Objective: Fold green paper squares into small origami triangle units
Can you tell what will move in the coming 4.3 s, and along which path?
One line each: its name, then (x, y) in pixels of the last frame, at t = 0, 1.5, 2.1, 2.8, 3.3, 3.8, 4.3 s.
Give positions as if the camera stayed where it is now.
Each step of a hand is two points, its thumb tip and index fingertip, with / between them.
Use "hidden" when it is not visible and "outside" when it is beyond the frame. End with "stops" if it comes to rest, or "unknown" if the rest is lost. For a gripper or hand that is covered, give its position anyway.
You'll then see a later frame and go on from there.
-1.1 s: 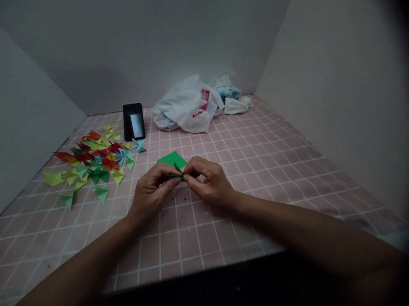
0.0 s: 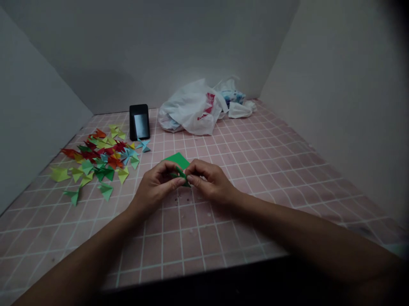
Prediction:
folded green origami paper: (184, 176) (182, 172) (178, 173) (187, 193) (202, 200) (180, 165) (187, 170)
left hand: (187, 180)/(183, 173) (186, 177)/(183, 178) (181, 175)/(178, 176) (183, 173)/(177, 169) (200, 205)/(201, 197) (182, 171)/(177, 170) (186, 176)/(179, 173)
right hand: (186, 178)/(189, 182) (183, 179)/(189, 181) (184, 174)/(189, 180) (185, 175)/(188, 178) (192, 163)/(195, 168) (185, 169)/(187, 170) (186, 173)/(194, 177)

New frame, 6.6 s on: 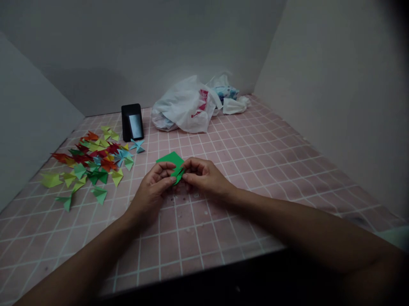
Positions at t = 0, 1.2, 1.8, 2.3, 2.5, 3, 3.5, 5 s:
left hand: (179, 177)/(174, 168) (181, 177)/(176, 167) (182, 176)/(181, 183) (184, 176)/(180, 175) (182, 177)/(179, 179) (176, 171)/(177, 186) (176, 171)/(176, 188) (181, 176)/(180, 181)
right hand: (181, 178)/(181, 174) (180, 173)/(185, 176) (181, 169)/(187, 177) (181, 173)/(187, 177) (181, 171)/(188, 177) (177, 178)/(180, 177) (177, 179)/(179, 177) (178, 174)/(184, 177)

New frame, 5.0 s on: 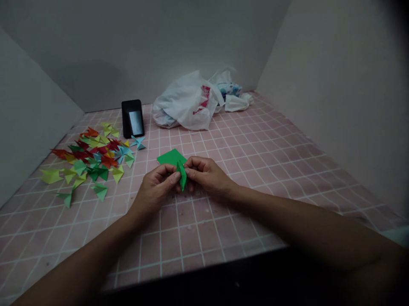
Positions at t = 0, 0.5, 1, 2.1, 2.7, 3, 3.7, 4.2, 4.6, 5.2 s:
folded green origami paper: (181, 175) (178, 171) (181, 174) (180, 183) (181, 185) (183, 175) stops
left hand: (183, 173)/(181, 178) (183, 173)/(180, 171) (180, 174)/(176, 176) (175, 172)/(175, 185) (177, 169)/(173, 178) (185, 174)/(178, 176) (181, 171)/(179, 177) (181, 173)/(180, 176) (184, 176)/(180, 176) (182, 176)/(174, 179)
right hand: (180, 171)/(186, 175) (181, 177)/(183, 172) (180, 174)/(186, 176) (179, 180)/(187, 185) (178, 181)/(186, 186) (181, 173)/(189, 178) (181, 172)/(186, 174) (181, 171)/(187, 172) (179, 170)/(184, 175) (179, 167)/(184, 175)

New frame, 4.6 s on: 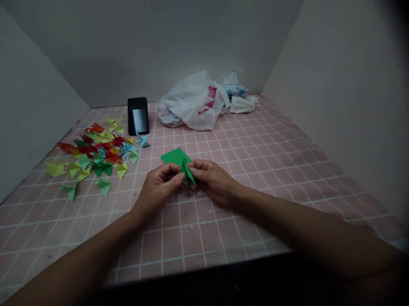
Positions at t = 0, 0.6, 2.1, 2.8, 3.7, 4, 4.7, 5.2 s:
left hand: (189, 175)/(185, 175) (186, 175)/(178, 178) (187, 177)/(186, 176) (185, 174)/(179, 166) (187, 176)/(180, 174) (184, 176)/(180, 174) (183, 171)/(174, 168) (186, 172)/(176, 163)
right hand: (184, 169)/(188, 174) (184, 166)/(189, 174) (188, 174)/(192, 162) (188, 170)/(192, 171) (187, 174)/(189, 173) (186, 177)/(191, 173) (188, 176)/(188, 177) (185, 167)/(192, 172)

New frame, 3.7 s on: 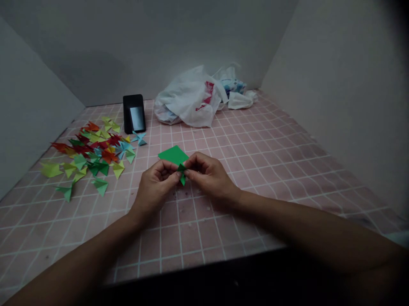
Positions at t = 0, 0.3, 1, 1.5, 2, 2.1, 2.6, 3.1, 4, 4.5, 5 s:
folded green origami paper: (182, 173) (181, 173) (180, 168) (182, 167) (182, 163) (183, 163) (183, 168) (185, 171) stops
left hand: (184, 174)/(177, 172) (181, 174)/(177, 172) (180, 169)/(170, 166) (183, 170)/(173, 161) (188, 173)/(175, 168) (186, 172)/(174, 169) (186, 173)/(181, 174) (185, 173)/(180, 176) (189, 173)/(181, 172) (185, 172)/(180, 179) (184, 169)/(178, 177)
right hand: (184, 172)/(186, 171) (183, 174)/(188, 171) (185, 174)/(185, 175) (182, 165)/(190, 170) (183, 164)/(190, 168) (183, 164)/(191, 168) (181, 164)/(186, 170) (183, 165)/(189, 173) (184, 161)/(188, 171) stops

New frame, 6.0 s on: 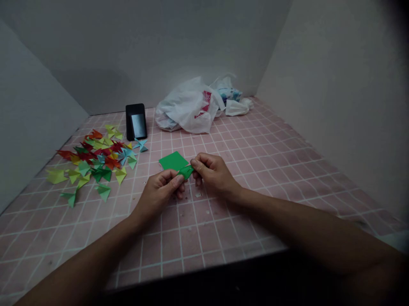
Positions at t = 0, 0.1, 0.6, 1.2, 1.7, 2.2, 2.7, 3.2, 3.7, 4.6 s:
left hand: (187, 177)/(182, 186) (185, 175)/(182, 184) (183, 174)/(182, 182) (175, 176)/(181, 177) (180, 172)/(175, 170) (181, 173)/(178, 177) (181, 172)/(177, 176) (182, 173)/(179, 177) (182, 174)/(178, 178) (184, 175)/(181, 175)
right hand: (188, 160)/(195, 173) (188, 158)/(194, 172) (183, 171)/(188, 175) (180, 172)/(182, 178) (182, 173)/(187, 178) (184, 170)/(187, 173) (183, 170)/(188, 171) (181, 176)/(188, 176) (182, 177)/(188, 177) (181, 177)/(186, 174)

